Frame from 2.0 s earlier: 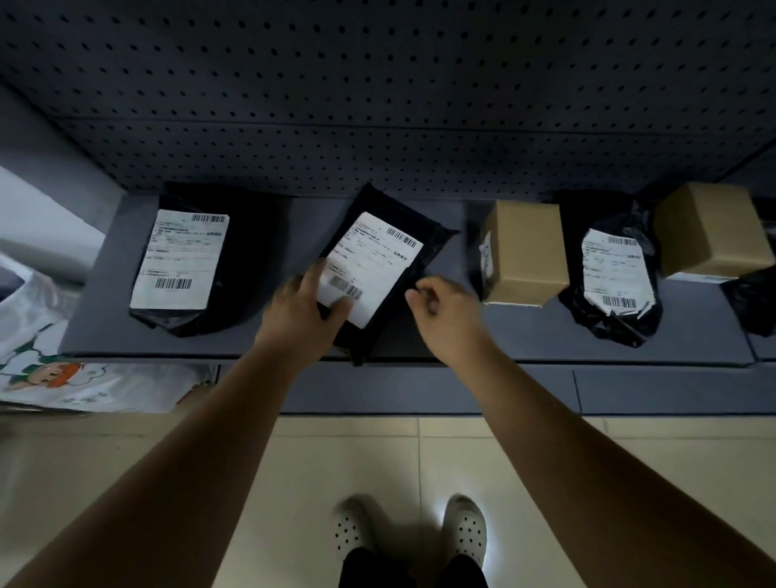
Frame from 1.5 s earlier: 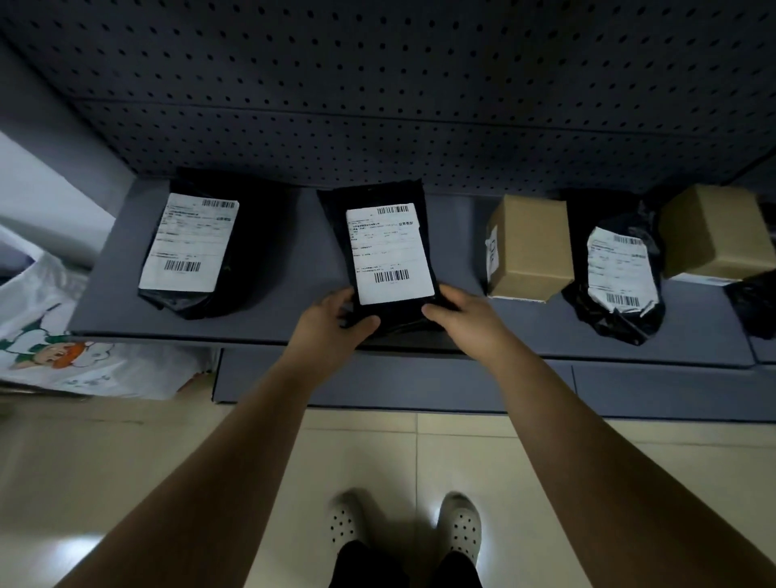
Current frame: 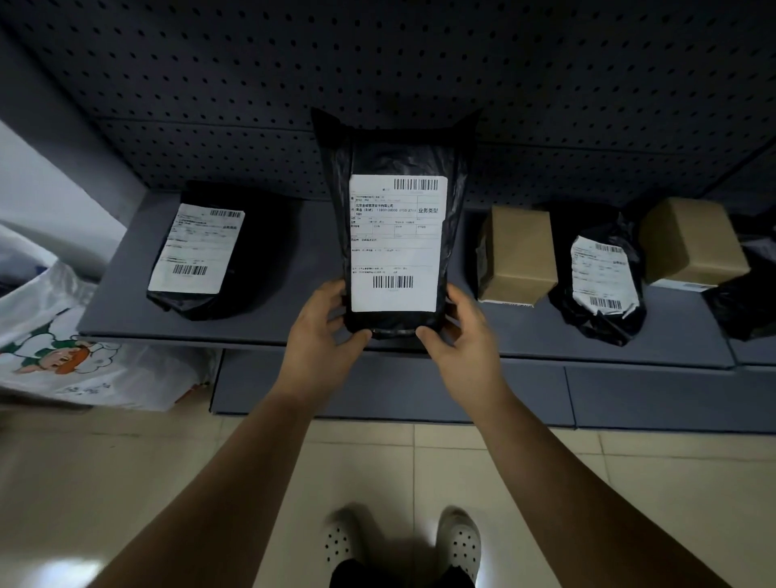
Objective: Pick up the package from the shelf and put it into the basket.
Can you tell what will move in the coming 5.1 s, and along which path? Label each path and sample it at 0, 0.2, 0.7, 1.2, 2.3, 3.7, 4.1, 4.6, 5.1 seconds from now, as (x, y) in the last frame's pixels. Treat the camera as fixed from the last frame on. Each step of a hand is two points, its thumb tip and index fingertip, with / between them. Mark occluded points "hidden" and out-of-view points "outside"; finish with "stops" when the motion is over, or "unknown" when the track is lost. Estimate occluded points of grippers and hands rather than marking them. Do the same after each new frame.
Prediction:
flat black mailer with white label: (395, 227) (398, 226) (388, 246) (381, 246) stops
small cardboard box with white label: (515, 255) (515, 255) (515, 255) (515, 255) (512, 246) (509, 258) (513, 253) (520, 256) (543, 261)
left hand: (368, 331)/(352, 280) (369, 320)/(352, 270) (366, 298)/(359, 262) (485, 281)/(470, 243) (503, 286)/(488, 251) (492, 264)/(477, 252) (494, 282)/(477, 259) (491, 265)/(492, 270) (513, 315)/(505, 291)
right hand: (420, 329)/(435, 282) (422, 316)/(441, 268) (413, 298)/(426, 263) (550, 268)/(558, 248) (535, 265)/(536, 239) (573, 277)/(573, 258) (552, 273)/(547, 267) (554, 275)/(549, 273) (568, 325)/(568, 286)

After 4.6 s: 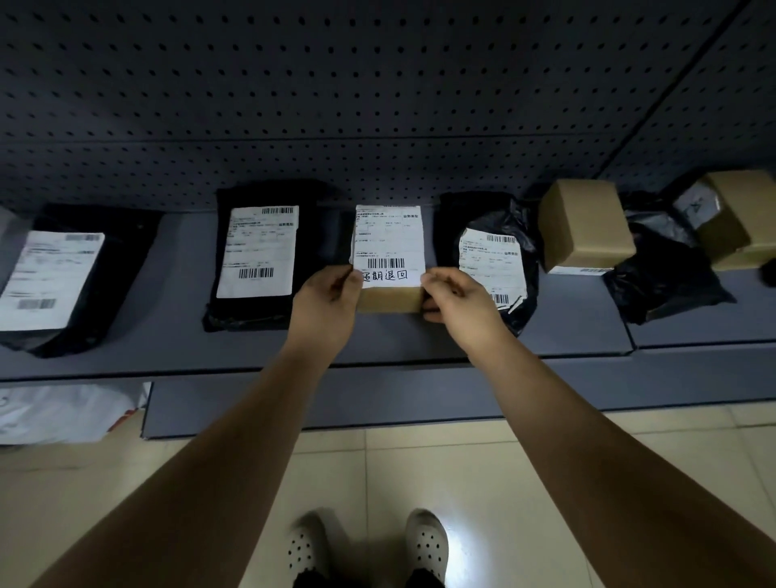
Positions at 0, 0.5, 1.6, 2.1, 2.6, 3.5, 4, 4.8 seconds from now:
left hand: (353, 271)/(360, 276) (352, 329)/(345, 303) unknown
right hand: (425, 275)/(422, 273) (415, 334)/(425, 289) unknown

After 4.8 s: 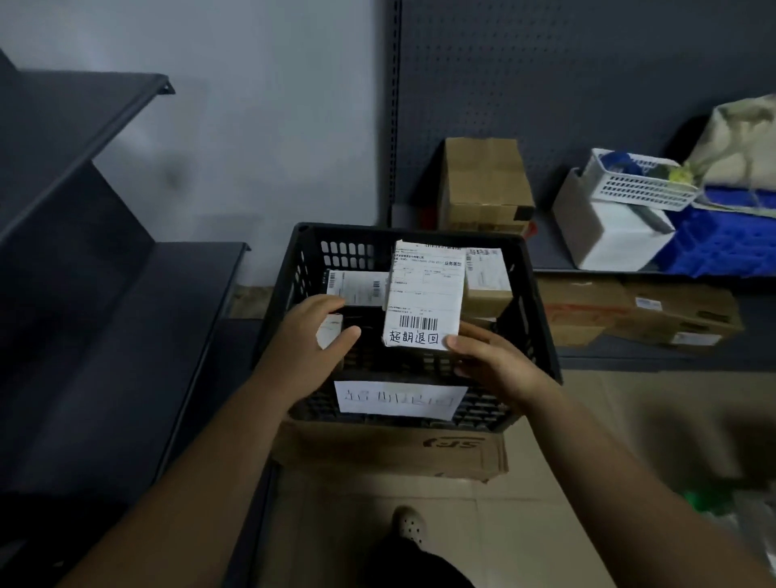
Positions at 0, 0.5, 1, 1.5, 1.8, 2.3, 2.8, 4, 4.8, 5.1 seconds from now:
small cardboard box with white label: (424, 296) (365, 318) (366, 350) (368, 364) (362, 361) (361, 352) (361, 352) hidden hidden hidden
left hand: (356, 327)/(348, 298) (326, 317)/(321, 300) (338, 318)/(333, 305) (334, 315)/(329, 303) (334, 316)/(329, 304) (342, 330)/(339, 309) (324, 318)/(310, 289) unknown
right hand: (446, 343)/(434, 326) (383, 344)/(379, 339) (384, 377)/(378, 373) (379, 384)/(381, 381) (373, 377)/(374, 374) (391, 338)/(397, 319) (385, 300)/(383, 269) unknown

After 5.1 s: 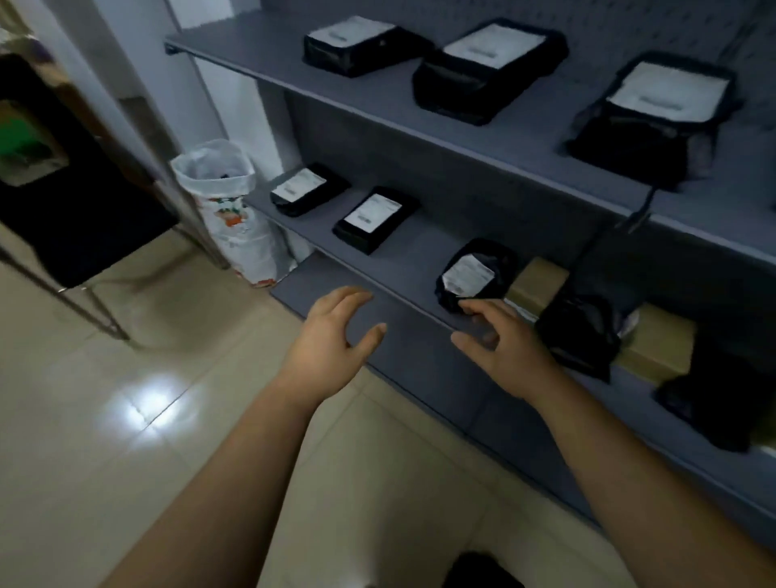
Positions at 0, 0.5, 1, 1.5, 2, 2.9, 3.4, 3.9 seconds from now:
crumpled black bag parcel with white label: (473, 276) (473, 276) (474, 278) (470, 286) (471, 258) (466, 262) (467, 256) (470, 272)
left hand: (384, 323)/(372, 296) (431, 292)/(434, 277) (450, 283)/(451, 268) (448, 287)/(452, 271) (436, 260)/(442, 248) (439, 258)/(438, 246) (451, 282)/(465, 256) (440, 258)/(444, 267)
right hand: (453, 332)/(457, 302) (477, 303)/(486, 296) (477, 296)/(498, 293) (464, 303)/(490, 292) (467, 286)/(490, 266) (465, 279)/(485, 267) (475, 261)/(469, 263) (483, 278)/(484, 265)

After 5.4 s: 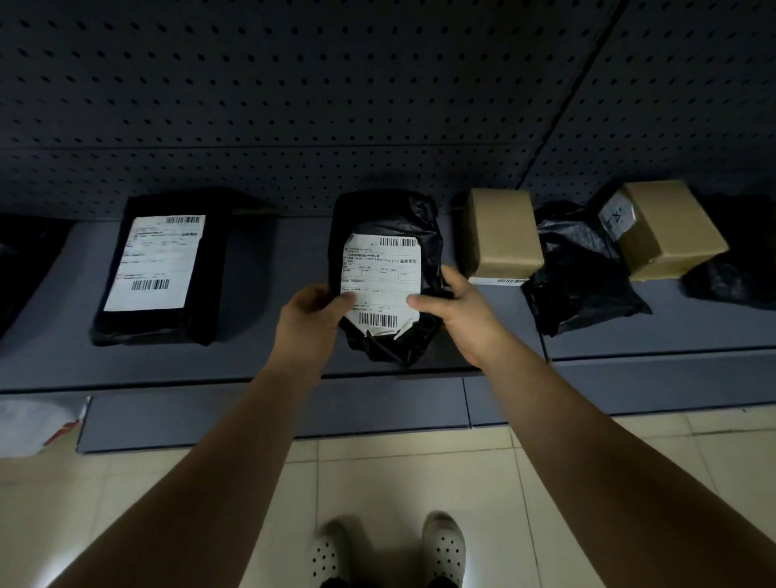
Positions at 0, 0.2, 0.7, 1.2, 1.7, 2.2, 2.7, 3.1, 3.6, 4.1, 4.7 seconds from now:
small cardboard box with white label: (502, 236) (502, 236) (502, 236) (506, 236) (499, 253) (518, 255) (498, 256) (501, 263) (494, 263) stops
left hand: (351, 295)/(349, 293) (355, 293)/(356, 285) (350, 286)/(326, 260) (488, 280)/(461, 239) (481, 291)/(466, 268) (507, 289)/(487, 252) (498, 285)/(484, 266) (489, 288)/(482, 270) (488, 293)/(477, 275) (464, 269)/(446, 260) (468, 278)/(465, 269)
right hand: (407, 303)/(412, 268) (400, 295)/(409, 262) (428, 297)/(443, 270) (529, 268)/(535, 239) (523, 277)/(521, 258) (551, 254)/(544, 247) (537, 259)/(526, 251) (535, 272)/(521, 267) (539, 274)/(547, 243) (527, 280)/(539, 241) (523, 274)/(515, 270)

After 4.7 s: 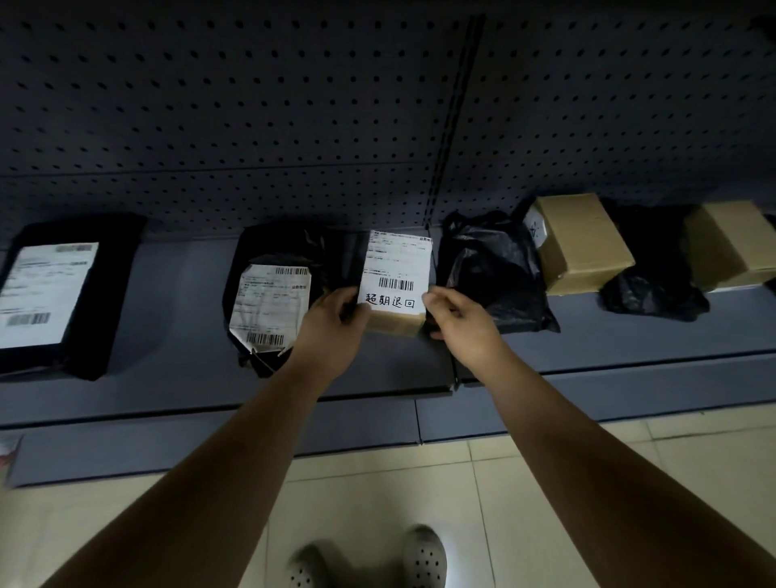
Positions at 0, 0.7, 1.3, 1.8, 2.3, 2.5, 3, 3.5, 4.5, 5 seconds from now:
small cardboard box with white label: (395, 281) (400, 280) (341, 369) hidden hidden hidden hidden hidden hidden hidden
left hand: (364, 302)/(366, 292) (358, 339)/(363, 318) (250, 456)/(267, 422) unknown
right hand: (424, 295)/(423, 290) (431, 338)/(440, 292) (376, 487)/(386, 380) unknown

